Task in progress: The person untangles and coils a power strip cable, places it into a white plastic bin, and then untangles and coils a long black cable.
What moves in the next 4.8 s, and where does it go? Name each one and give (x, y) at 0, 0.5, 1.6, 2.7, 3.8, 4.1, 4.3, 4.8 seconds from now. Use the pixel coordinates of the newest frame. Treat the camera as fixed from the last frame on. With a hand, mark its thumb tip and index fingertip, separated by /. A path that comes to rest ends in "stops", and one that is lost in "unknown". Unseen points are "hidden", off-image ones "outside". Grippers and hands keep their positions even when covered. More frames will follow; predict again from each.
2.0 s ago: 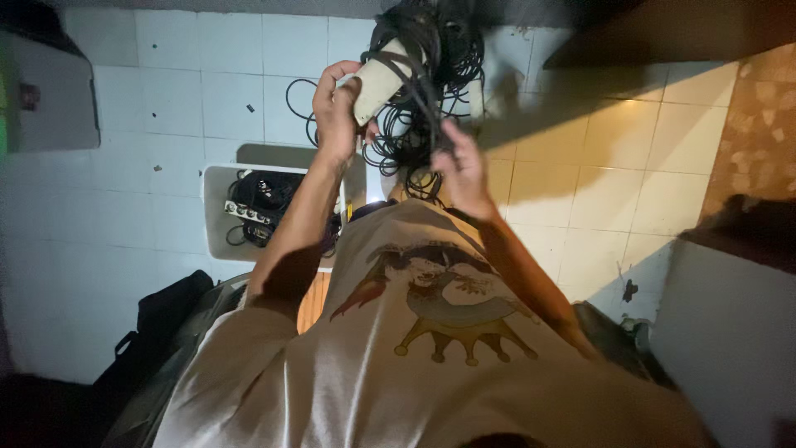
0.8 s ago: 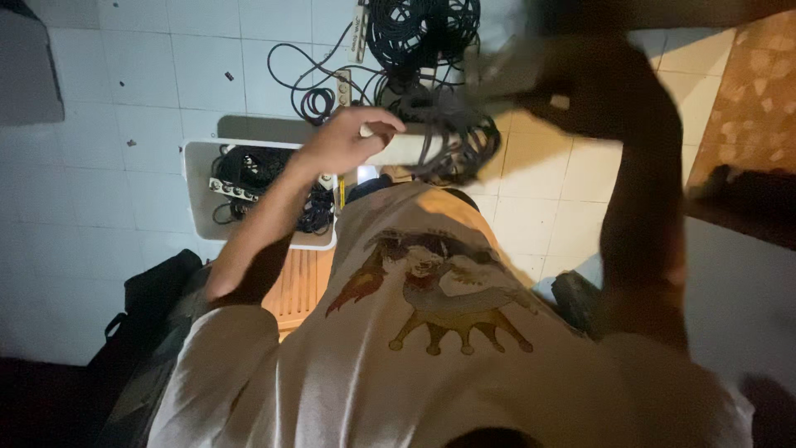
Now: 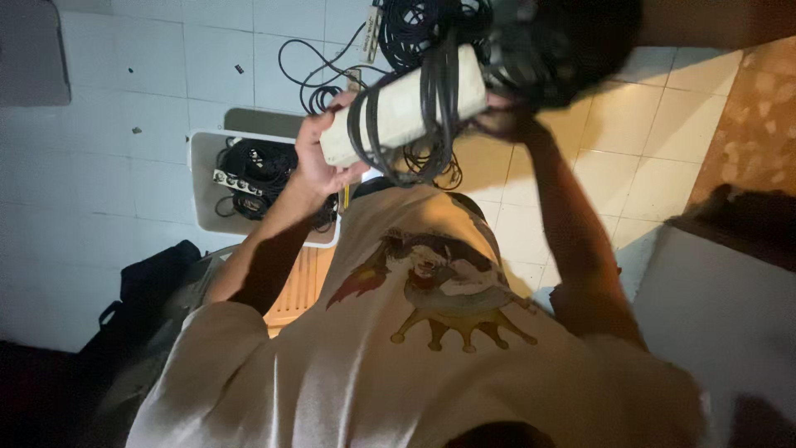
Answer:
white power strip with thick black cable: (404, 109) (411, 146) (373, 82) (400, 77) (450, 118) (441, 113) (439, 121) (417, 122)
left hand: (330, 118)/(369, 110) (378, 129)/(395, 124) (306, 114)/(353, 111) (355, 93)/(395, 87) (415, 163)/(387, 92) (442, 124)/(421, 80) (437, 138)/(430, 92) (402, 113)/(431, 80)
right hand: (487, 116)/(492, 122) (505, 48)/(530, 22) (495, 90)/(496, 99) (501, 135)/(466, 114) (441, 133)/(459, 92) (432, 139)/(456, 96) (424, 147)/(455, 93) (496, 126)/(503, 124)

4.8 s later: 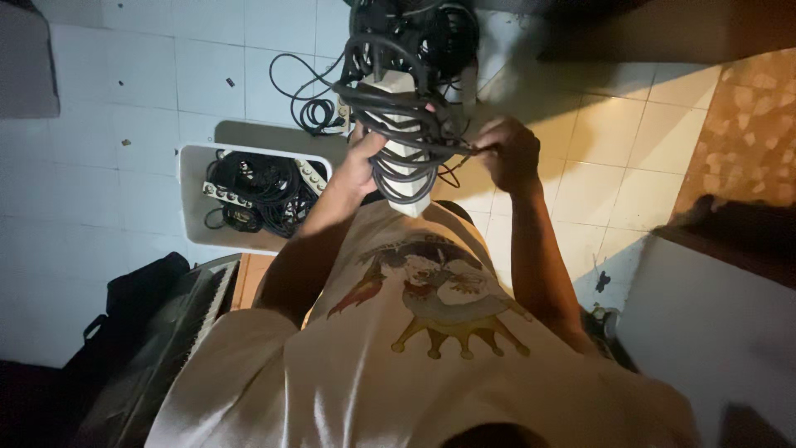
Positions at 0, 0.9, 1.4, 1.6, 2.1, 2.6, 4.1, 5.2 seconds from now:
white power strip with thick black cable: (400, 143) (407, 84) (443, 155) (437, 135) (366, 14) (440, 102) (421, 139) (372, 52)
left hand: (384, 137)/(413, 104) (418, 76)/(401, 68) (432, 128)/(459, 108) (414, 118)/(430, 87) outside/(341, 3) (438, 110)/(445, 72) (395, 110)/(415, 84) (396, 47)/(349, 28)
right hand: (479, 146)/(485, 144) (436, 168)/(446, 159) (513, 90)/(502, 110) (453, 125)/(442, 147) (480, 175)/(486, 189) (532, 35)/(509, 63) (477, 57)/(479, 72) (446, 131)/(447, 131)

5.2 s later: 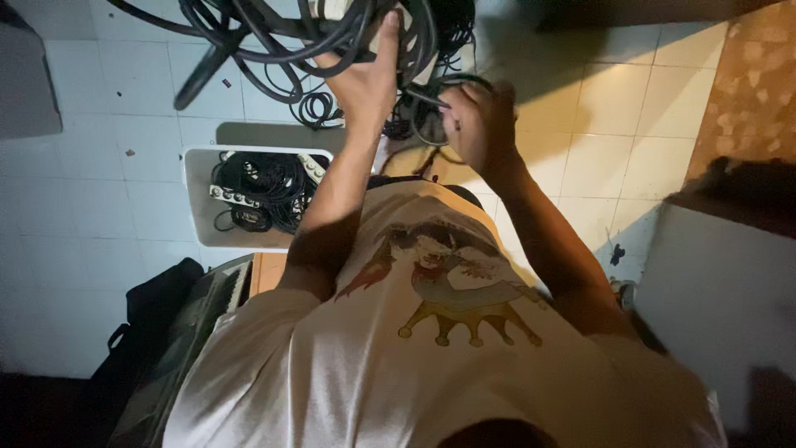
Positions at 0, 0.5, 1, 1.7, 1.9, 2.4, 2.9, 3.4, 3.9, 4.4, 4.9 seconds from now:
white power strip with thick black cable: (367, 31) (416, 55) (446, 112) (437, 151) (444, 156) (457, 165) (430, 171) (325, 258) (271, 304) (244, 283) (230, 243)
left hand: (391, 23)/(340, 7) (423, 36)/(387, 3) (454, 103)/(417, 63) (441, 152)/(436, 121) (451, 163)/(436, 128) (464, 170)/(442, 131) (439, 176)/(391, 146) (322, 256)/(274, 247) (282, 315)/(268, 290) (242, 289)/(200, 292) (226, 266)/(180, 295)
right hand: (449, 108)/(450, 107) (490, 77)/(508, 70) (500, 79)/(495, 67) (479, 107)/(459, 113) (480, 103)/(466, 114) (488, 91)/(489, 78) (434, 148)/(430, 76) (315, 257)/(267, 200) (250, 300)/(202, 272) (244, 275)/(211, 259) (197, 240)/(191, 233)

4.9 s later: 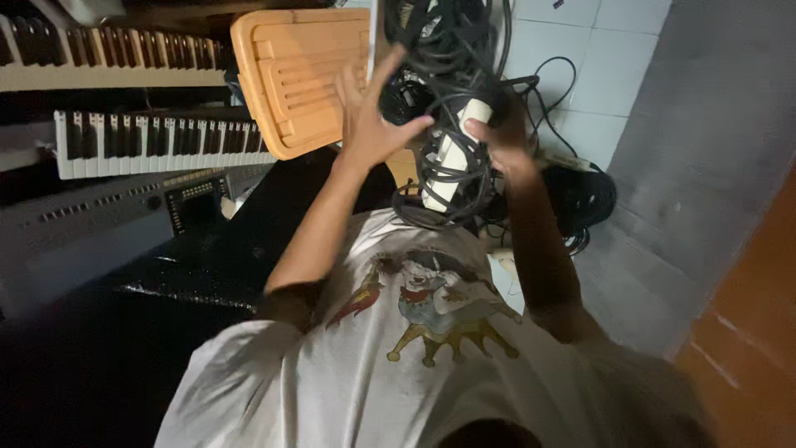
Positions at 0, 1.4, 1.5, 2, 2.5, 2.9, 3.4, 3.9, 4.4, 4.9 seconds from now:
white power strip with thick black cable: (455, 156) (428, 156) (426, 161) (427, 164) (434, 149) (434, 151) (432, 155) stops
left hand: (421, 129)/(389, 65) (354, 67)/(390, 54) (341, 62)/(370, 50) (340, 96)/(331, 110) (402, 166)/(402, 156) (399, 196)/(399, 168) (421, 181)/(418, 128) (424, 176)/(413, 158) (432, 172)/(420, 158) (433, 177)/(418, 155)
right hand: (469, 126)/(468, 93) (432, 144)/(418, 90) (424, 149)/(411, 103) (444, 121)/(446, 108) (450, 120)/(450, 119) (454, 133)/(451, 120) (451, 131)/(454, 114) (453, 137)/(450, 126) (454, 143)/(444, 139) (464, 176)/(444, 180)

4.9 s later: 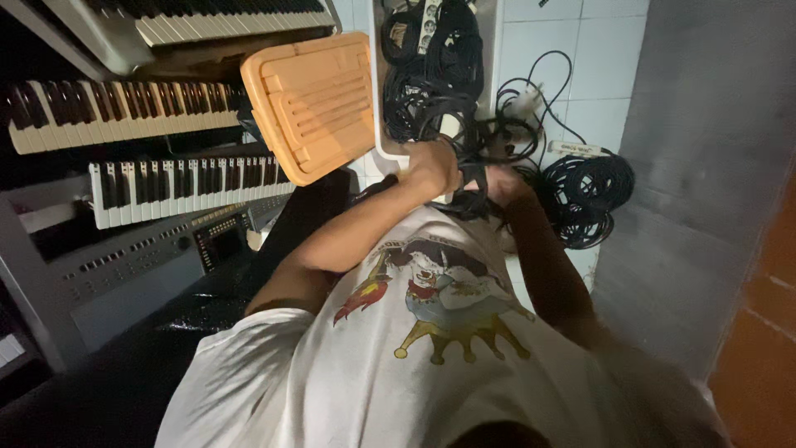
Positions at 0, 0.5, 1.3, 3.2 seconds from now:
white power strip with thick black cable: (448, 156) (448, 147) (430, 150) (453, 53)
left hand: (455, 172)/(436, 154) (451, 171)/(440, 140) (429, 157)/(408, 131) unknown
right hand: (485, 169)/(465, 177) (466, 143)/(455, 142) (454, 167)/(456, 157) (468, 35)/(478, 38)

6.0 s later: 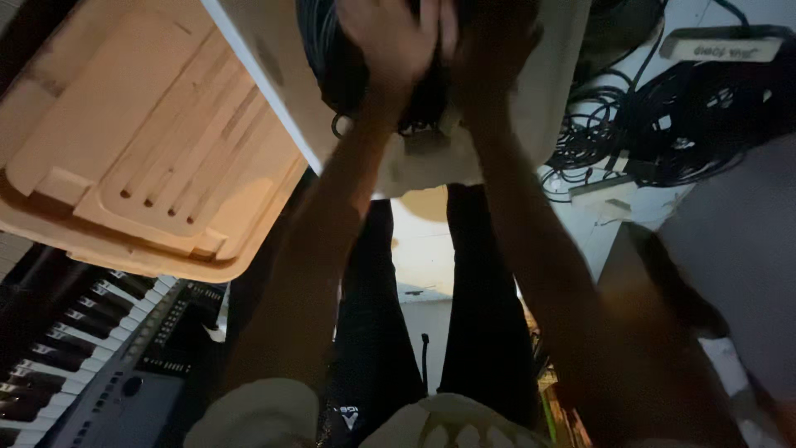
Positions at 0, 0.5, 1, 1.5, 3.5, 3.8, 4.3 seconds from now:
white power strip with thick black cable: (417, 56) (414, 55) (416, 60) (395, 51) (394, 47) (475, 34) (475, 34)
left hand: outside (436, 95)/(412, 47) (425, 94)/(412, 52) (366, 67)/(322, 46) (423, 60)/(421, 10) (442, 248)/(444, 215) (432, 315)/(436, 297)
right hand: (454, 17)/outside (416, 115)/(463, 66) (423, 106)/(467, 63) (370, 87)/(364, 54) (392, 42)/(378, 0) (459, 231)/(460, 213) (439, 313)/(441, 298)

